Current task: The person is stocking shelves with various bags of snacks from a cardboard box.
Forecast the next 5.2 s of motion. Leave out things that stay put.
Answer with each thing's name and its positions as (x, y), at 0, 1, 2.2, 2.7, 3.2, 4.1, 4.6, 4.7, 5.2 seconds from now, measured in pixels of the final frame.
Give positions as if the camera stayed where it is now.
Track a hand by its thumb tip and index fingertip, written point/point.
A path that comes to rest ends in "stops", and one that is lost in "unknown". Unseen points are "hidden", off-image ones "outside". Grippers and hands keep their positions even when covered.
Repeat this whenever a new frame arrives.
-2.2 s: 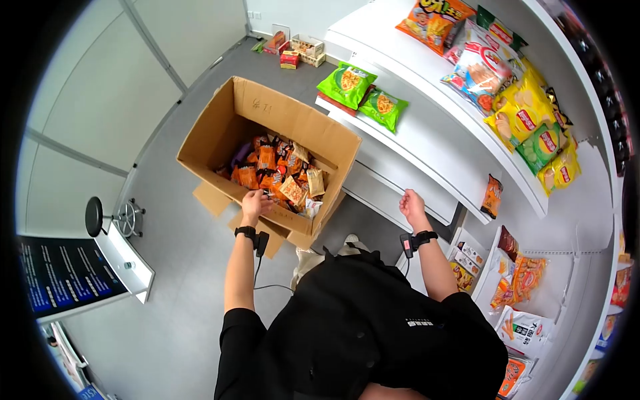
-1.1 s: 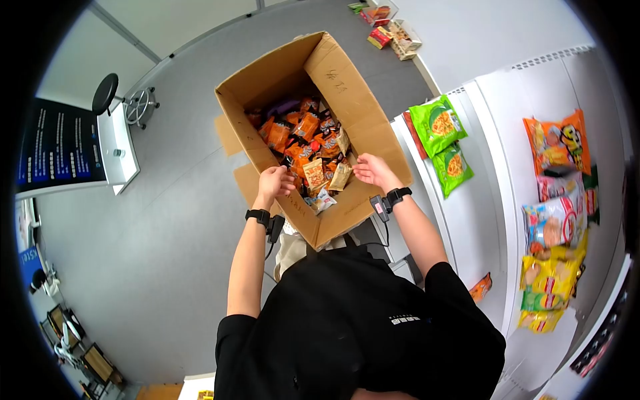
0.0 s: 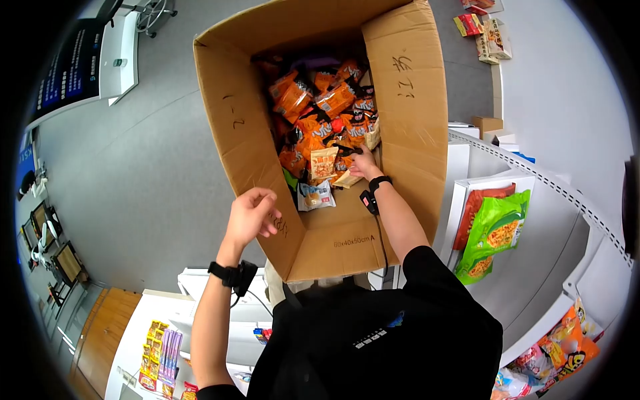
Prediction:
orange snack bag with black ends: (344, 160) (341, 163) (316, 261) (309, 310) (360, 342) (417, 358) (428, 352) (428, 350) (429, 339)
left hand: (272, 195)/(275, 197) (272, 200)/(276, 202) (292, 275)/(290, 220) (293, 317)/(300, 293) (336, 349)/(339, 325) (408, 364)/(409, 351) (428, 355)/(422, 347) (428, 354)/(422, 346) (428, 343)/(428, 330)
right hand: (352, 155)/(361, 146) (352, 154)/(354, 156) (357, 279)/(352, 278) (353, 331)/(348, 330) (398, 353)/(392, 350) (414, 368)/(415, 365) (400, 373)/(400, 371) stops

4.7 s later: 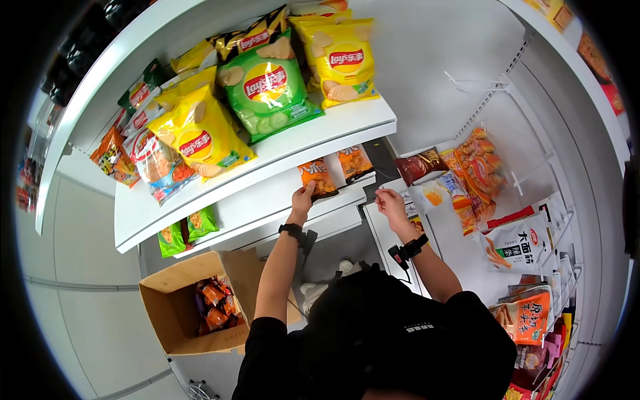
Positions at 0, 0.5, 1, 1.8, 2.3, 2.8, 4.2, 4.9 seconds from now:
left hand: (313, 180)/(316, 189) (320, 177)/(313, 182) (323, 177)/(313, 180) (270, 237)/(274, 243) (239, 309)/(247, 310) (212, 338)/(218, 339) (195, 346)/(198, 343) (197, 346)/(202, 343)
right hand: (379, 192)/(377, 192) (385, 191)/(382, 191) (382, 192)/(380, 192) (330, 203)/(328, 205) (287, 230)/(288, 230) (259, 254)/(259, 255) (202, 288)/(203, 290) (237, 289)/(236, 285)

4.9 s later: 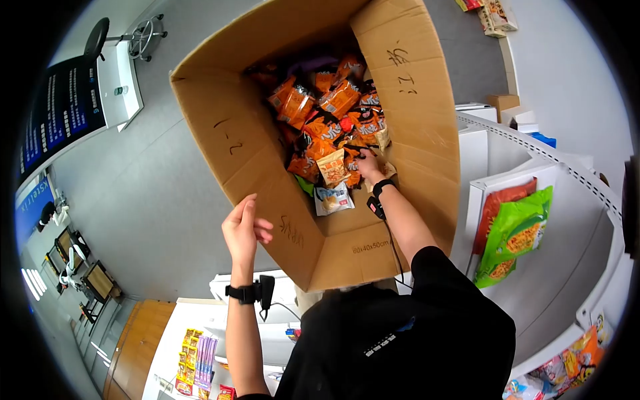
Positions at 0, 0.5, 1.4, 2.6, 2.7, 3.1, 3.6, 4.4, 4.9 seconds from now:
orange snack bag with black ends: (355, 152) (353, 148) (354, 159) (350, 337) (353, 341) (391, 363) (423, 369) (458, 339) (462, 326)
left hand: (249, 202)/(257, 196) (251, 202)/(257, 198) (253, 213)/(263, 208) (330, 330)/(332, 309) (332, 344)/(334, 328) (369, 371)/(376, 356) (401, 374)/(408, 365) (444, 346)/(450, 335) (455, 333)/(460, 321)
right hand: (356, 159)/(359, 149) (359, 157)/(360, 153) (356, 160)/(359, 158) (375, 378)/(383, 366) (392, 376)/(406, 356) (380, 378)/(383, 363) (409, 382)/(413, 371) (408, 383)/(409, 377) (414, 381)/(415, 374)

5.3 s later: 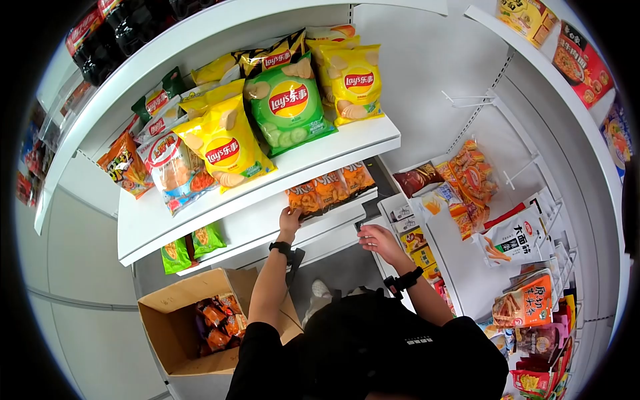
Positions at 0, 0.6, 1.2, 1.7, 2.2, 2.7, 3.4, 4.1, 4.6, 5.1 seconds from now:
left hand: (300, 207)/(294, 206) (292, 218)/(283, 221) (253, 287)/(256, 290) (227, 325)/(231, 326) (208, 351)/(215, 352) (199, 357)/(205, 357) stops
right hand: (369, 227)/(362, 230) (375, 232)/(369, 233) (349, 252)/(343, 255) (295, 270)/(293, 274) (245, 293)/(246, 296) (218, 309)/(221, 312) (204, 305)/(210, 308) (229, 309)/(230, 309) stops

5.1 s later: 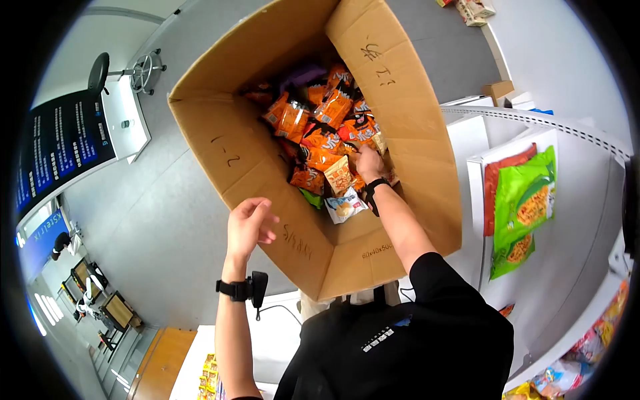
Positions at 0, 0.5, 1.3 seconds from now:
orange snack bag with black ends: (359, 133) (355, 169) (354, 270)
left hand: (267, 201)/(270, 204) (268, 209)/(271, 208) (320, 309)/(328, 287)
right hand: (359, 155)/(362, 151) (367, 168)/(374, 166) (391, 351)/(395, 339)

